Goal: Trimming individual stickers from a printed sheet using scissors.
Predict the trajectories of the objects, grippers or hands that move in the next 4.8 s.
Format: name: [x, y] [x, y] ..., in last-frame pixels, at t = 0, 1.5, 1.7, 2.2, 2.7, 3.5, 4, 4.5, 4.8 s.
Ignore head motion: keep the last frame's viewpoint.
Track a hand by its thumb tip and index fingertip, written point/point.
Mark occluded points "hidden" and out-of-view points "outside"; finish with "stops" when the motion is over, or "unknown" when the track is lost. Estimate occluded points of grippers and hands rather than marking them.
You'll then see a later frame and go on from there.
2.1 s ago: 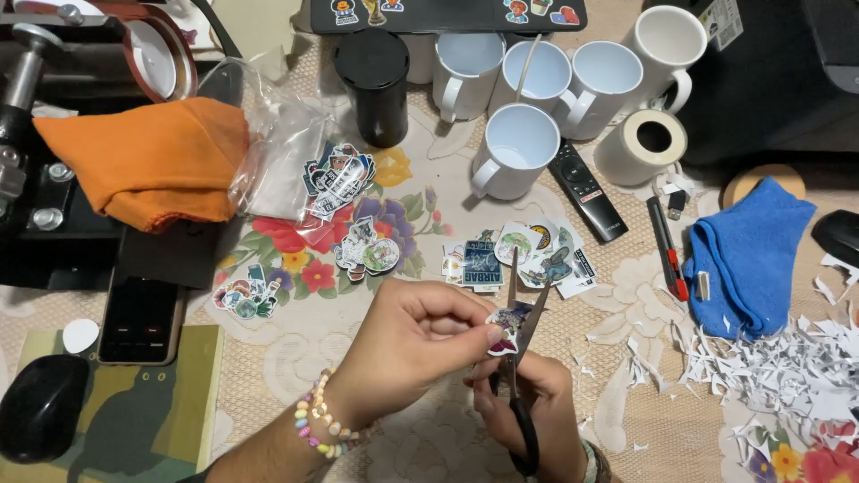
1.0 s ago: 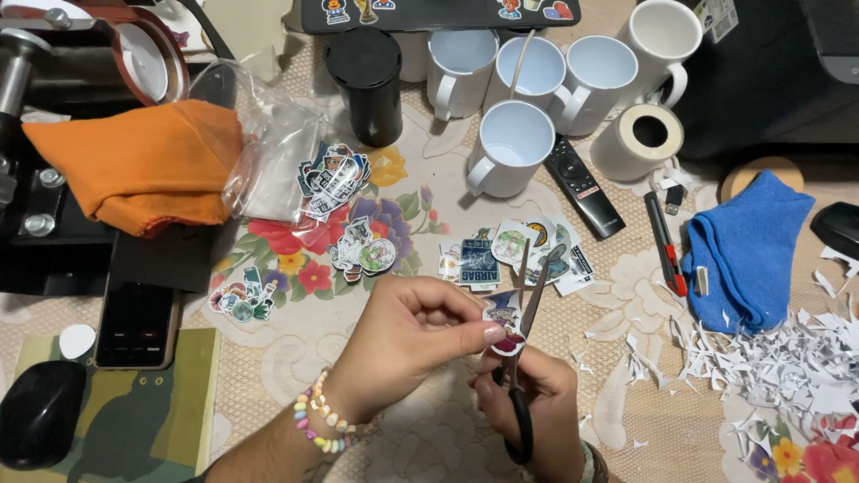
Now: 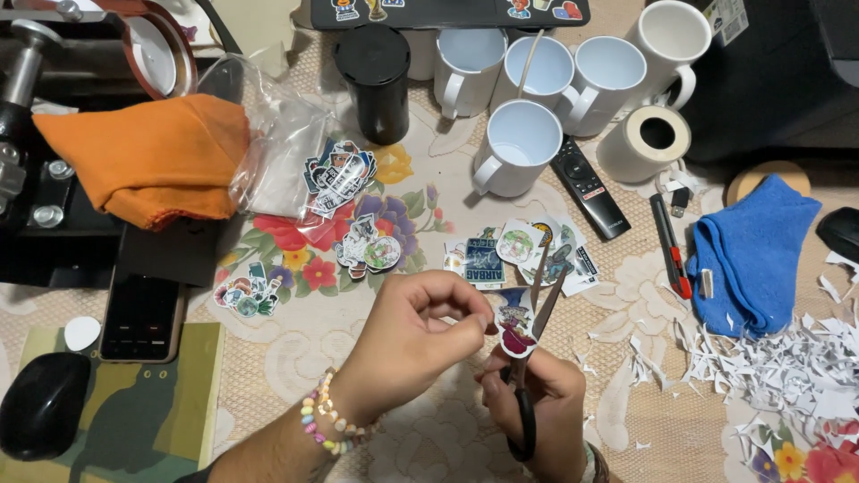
black-handled scissors: [521, 362] [515, 362] [512, 365] [508, 367] [500, 369] [503, 368] [508, 368] stops
character sticker with blue hat and magenta robe: [514, 325] [505, 330] [502, 333] [487, 342] [470, 348] [473, 350] [484, 355] [494, 354] [498, 352]
right hand: [484, 375]/[485, 376] [477, 376]/[484, 378] [476, 378]/[481, 369] [475, 386]/[477, 375] [473, 394]/[476, 398] [472, 394]/[480, 395] [473, 392]/[483, 392] [476, 396]/[477, 391] [480, 398]/[480, 398]

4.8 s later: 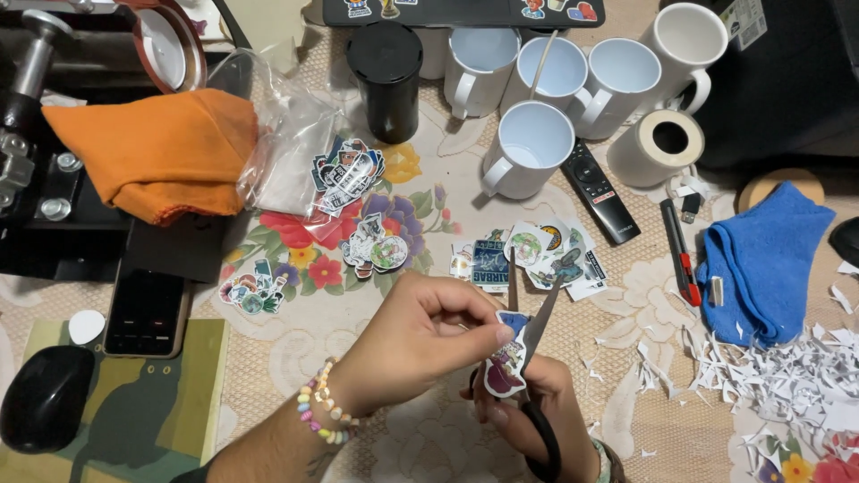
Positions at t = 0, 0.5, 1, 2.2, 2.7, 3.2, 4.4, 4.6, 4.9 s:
black-handled scissors: [521, 373] [520, 369] [524, 361] [524, 366] [517, 363] [537, 367] [578, 419] [602, 411] [572, 394]
character sticker with blue hat and magenta robe: [506, 357] [507, 359] [520, 354] [507, 353] [483, 337] [459, 324] [370, 249] stops
left hand: [510, 332]/[498, 339] [509, 335]/[499, 342] [514, 334]/[511, 335] [511, 333]/[503, 337] [497, 313]/[499, 316] [474, 301]/[476, 297] [507, 420]/[488, 330] [505, 356]/[515, 334] [495, 271]/[482, 235]
right hand: [487, 402]/[485, 402] [485, 395]/[483, 388] [486, 382]/[492, 379] [490, 377]/[494, 380] [487, 383]/[493, 378] [500, 382]/[508, 387] [552, 439]/[534, 425] [571, 430]/[557, 409] [544, 417]/[539, 395]

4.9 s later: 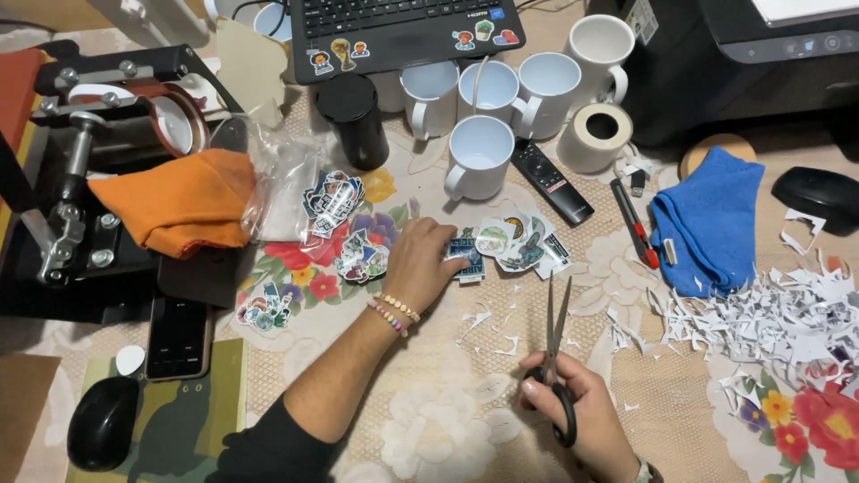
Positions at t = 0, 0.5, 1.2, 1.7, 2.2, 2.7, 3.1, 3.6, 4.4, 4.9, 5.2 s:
black-handled scissors: [550, 360] [539, 359] [525, 291] [488, 372] [486, 367] [489, 363] [485, 362] [484, 362] [484, 358] stops
square blue-green AIRBAG sticker: [466, 256] [448, 243] [446, 324] [441, 309] stops
left hand: [470, 264]/[454, 234] [444, 243]/[436, 240] [459, 334]/[461, 334] [461, 316]/[445, 346] [455, 316]/[448, 342] [458, 313]/[451, 338] [459, 315]/[451, 335] [461, 313]/[447, 339] [459, 313]/[452, 338] [457, 310]/[451, 339] [456, 309]/[447, 348]
right hand: [526, 383]/[523, 367] [511, 386]/[515, 371] [474, 329]/[488, 304] [446, 398]/[459, 383] [449, 393]/[452, 369] [454, 386]/[459, 355] [450, 390]/[466, 356] [445, 389]/[450, 372] [449, 384]/[452, 354] [450, 379]/[455, 371] [451, 374]/[457, 380]

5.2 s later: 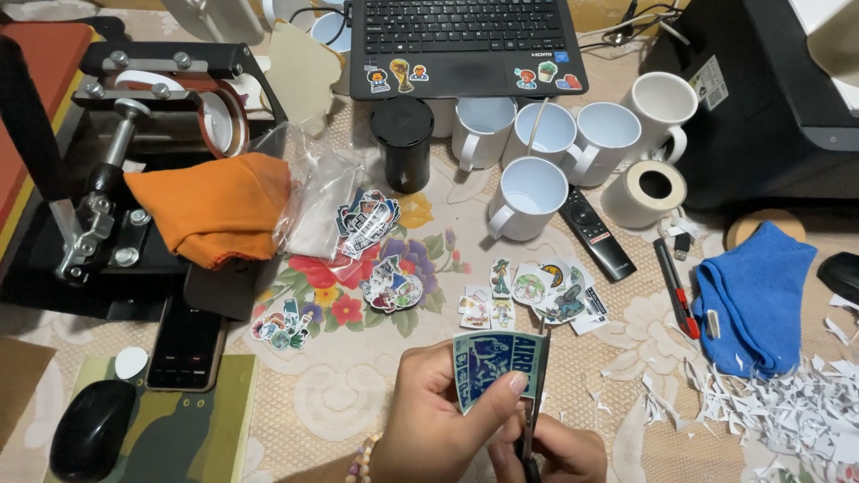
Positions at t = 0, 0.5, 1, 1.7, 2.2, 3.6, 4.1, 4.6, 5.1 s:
black-handled scissors: [530, 419] [532, 419] [539, 420] [540, 424] [621, 403] [527, 422] [523, 431] [530, 426] [635, 388]
square blue-green AIRBAG sticker: [497, 369] [499, 369] [505, 377] [507, 382] [521, 376] [472, 351] [480, 355] [487, 366] [501, 381]
left hand: [521, 377]/[504, 416] [522, 379]/[502, 413] [526, 386]/[512, 417] [532, 393]/[513, 422] [544, 393]/[543, 382] [507, 359]/[506, 371] [509, 368]/[482, 389] [517, 374]/[512, 377] [528, 399]/[540, 379]
right hand: [492, 436]/[496, 442] [492, 437]/[495, 450] [498, 444]/[499, 460] [500, 447]/[510, 471] [540, 424]/[572, 382] [482, 454]/[498, 417] [477, 463]/[489, 448] [487, 463]/[498, 451] [547, 421]/[576, 373]

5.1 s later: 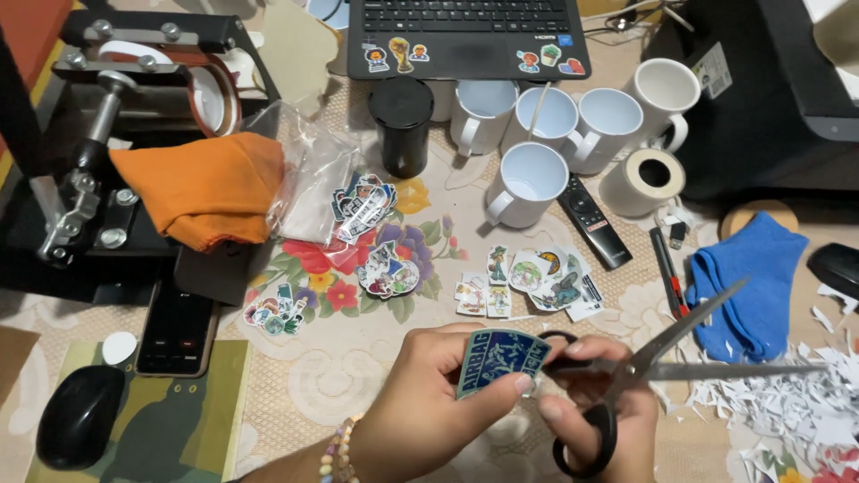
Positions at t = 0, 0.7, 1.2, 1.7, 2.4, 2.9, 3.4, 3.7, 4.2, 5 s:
black-handled scissors: [631, 370] [632, 339] [532, 401] [529, 410] [528, 407] [528, 408] [527, 407] [527, 404] [525, 402] [518, 398]
square blue-green AIRBAG sticker: [501, 364] [516, 355] [489, 339] [500, 353] [503, 356] [502, 357] [498, 352] [498, 352] [497, 351] [481, 353]
left hand: [530, 379]/[541, 360] [528, 364]/[535, 357] [506, 336]/[494, 358] [514, 348]/[517, 345] [516, 353]/[519, 349] [517, 351]/[517, 351] [512, 351]/[512, 345] [511, 348]/[512, 343] [513, 348]/[513, 343] [493, 326]/[492, 319]
right hand: [544, 403]/[573, 356] [551, 366]/[577, 342] [481, 440]/[494, 414] [482, 432]/[497, 429] [482, 429]/[498, 436] [485, 426]/[502, 436] [486, 427]/[501, 437] [486, 422]/[499, 431] [489, 415]/[503, 433] [480, 416]/[496, 435]

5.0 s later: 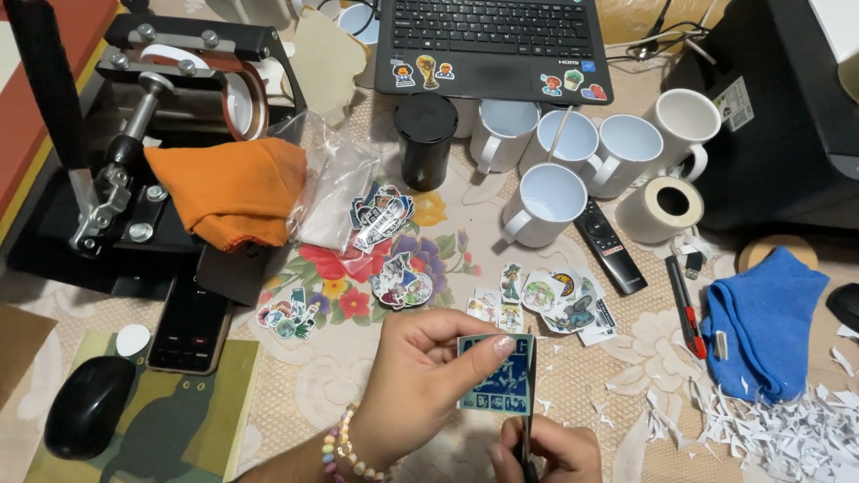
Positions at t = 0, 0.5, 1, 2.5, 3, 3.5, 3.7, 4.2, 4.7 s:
black-handled scissors: [528, 423] [529, 423] [530, 423] [609, 398] [545, 429] stops
square blue-green AIRBAG sticker: [495, 374] [498, 379] [498, 381] [517, 363] [525, 378] [527, 386] stops
left hand: [509, 347]/[508, 340] [512, 347]/[514, 346] [512, 349]/[513, 345] [530, 377]/[484, 394] [539, 388]/[533, 391] [543, 397]/[535, 400] [542, 400]/[537, 400] [543, 398]/[536, 395] [541, 401]/[530, 389]
right hand: [488, 437]/[503, 459] [488, 441]/[508, 464] [492, 437]/[507, 462] [550, 437]/[559, 406] [495, 455]/[510, 451] [497, 456]/[514, 453] [499, 453]/[515, 456] [498, 454]/[518, 458] [497, 449]/[523, 467]

